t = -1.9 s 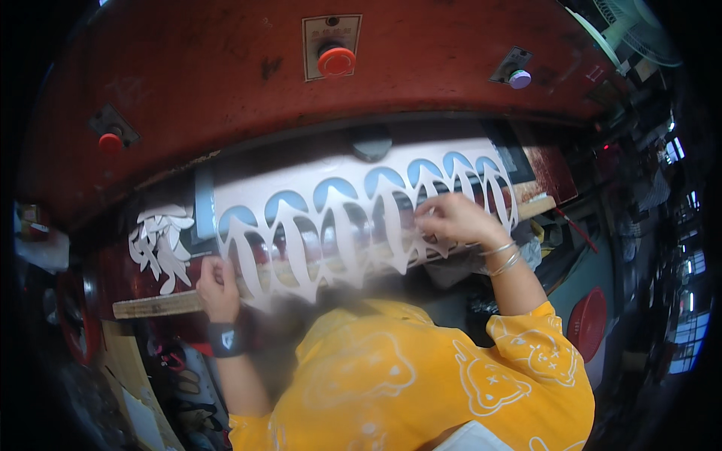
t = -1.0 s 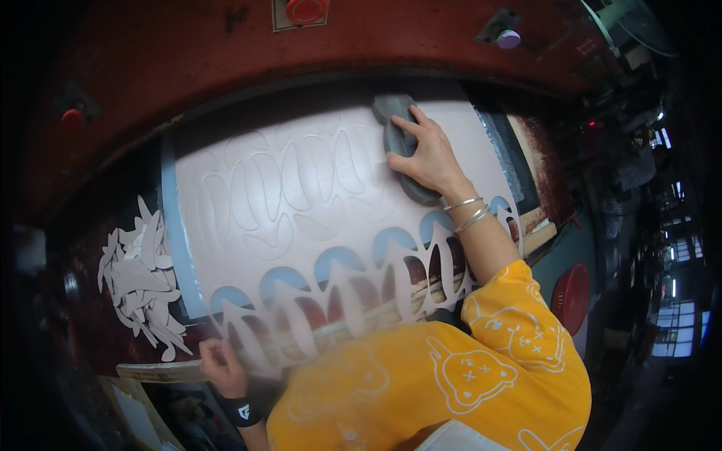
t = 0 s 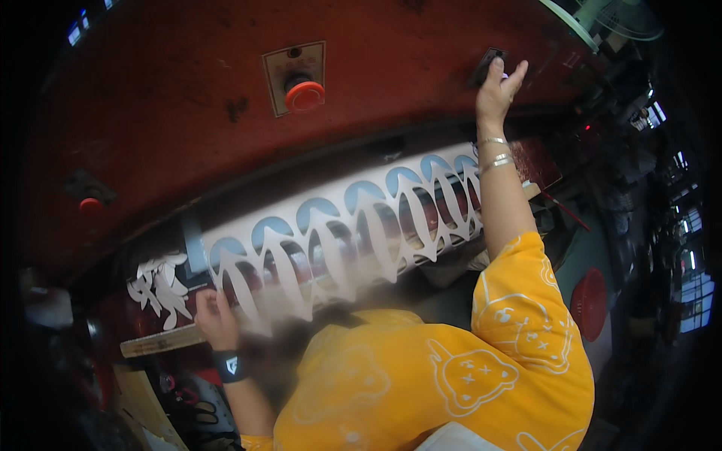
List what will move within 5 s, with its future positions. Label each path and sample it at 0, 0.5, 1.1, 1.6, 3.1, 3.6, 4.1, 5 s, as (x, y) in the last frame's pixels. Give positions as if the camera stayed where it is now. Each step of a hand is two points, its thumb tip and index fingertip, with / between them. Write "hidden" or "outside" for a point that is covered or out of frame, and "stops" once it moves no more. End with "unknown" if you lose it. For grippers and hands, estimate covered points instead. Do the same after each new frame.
grey metal cutting die: (390, 150) (390, 150) (390, 150) (390, 150) (390, 150) (390, 150) (394, 141) (402, 126)
pale pink sheet with cut-outs: (338, 214) (348, 237) (352, 238) (351, 215) (339, 208) (347, 214) (360, 222) (336, 201)
left hand: (218, 291)/(217, 298) (218, 285)/(217, 297) (216, 284)/(215, 295) (216, 287)/(216, 299) (217, 303)/(216, 311) (213, 292)/(212, 306) (207, 286)/(209, 302) (212, 303)/(212, 321)
right hand: (493, 61)/(523, 62) (517, 82)/(544, 82) (425, 244)/(427, 231) (439, 236)/(432, 217) (422, 117)/(433, 96) (500, 96)/(524, 88) (433, 247)/(438, 230) (406, 146)/(406, 118)

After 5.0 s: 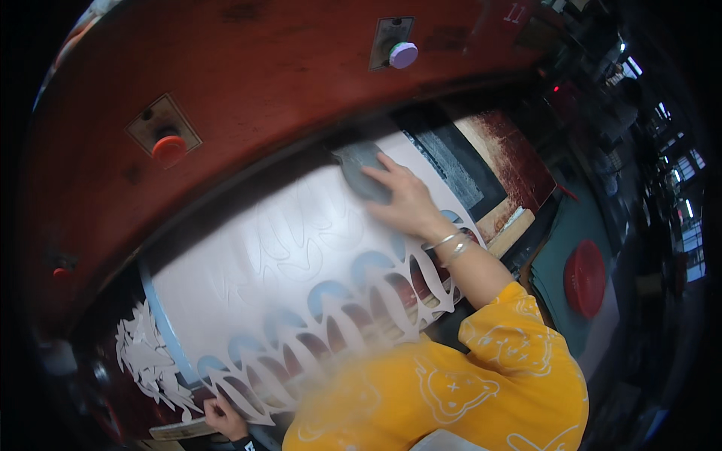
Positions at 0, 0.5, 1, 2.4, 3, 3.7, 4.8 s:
grey metal cutting die: (367, 171) (398, 153) (399, 155) hidden hidden (421, 150) (465, 174)
pale pink sheet with cut-outs: (310, 262) (312, 262) (310, 263) (331, 291) (324, 288) (314, 267) (314, 267)
left hand: (216, 394)/(222, 408) (217, 398)/(222, 410) (215, 398)/(221, 410) (207, 389)/(214, 396) (206, 383)/(213, 392) (214, 392)/(204, 387) (319, 333)/(315, 317)
right hand: (374, 207)/(369, 168) (410, 191)/(406, 163) (410, 193)/(404, 164) (471, 220)/(466, 217) (467, 255)/(469, 243) (436, 175)/(434, 154) (468, 247)/(464, 250)

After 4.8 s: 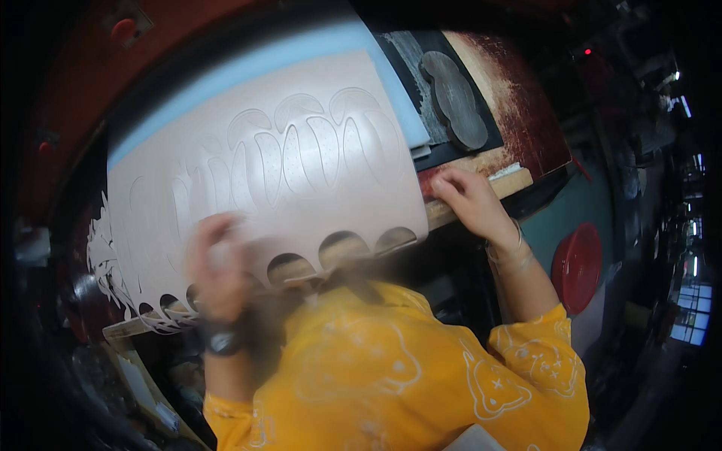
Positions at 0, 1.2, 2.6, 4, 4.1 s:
pale pink sheet with cut-outs: (271, 186) (256, 184) (269, 185) stops
bunch of small pale pink cut pieces: hidden (369, 174) hidden (208, 226) (198, 234)
left hand: (228, 244)/(227, 225) (383, 153)/(356, 153) (282, 225)/(270, 195) (192, 225)/(195, 206) (172, 218)/(178, 198)
right hand: (433, 186)/(432, 189) (399, 208)/(407, 214) (315, 222)/(308, 225) (267, 271)/(261, 256) (272, 269)/(264, 250)

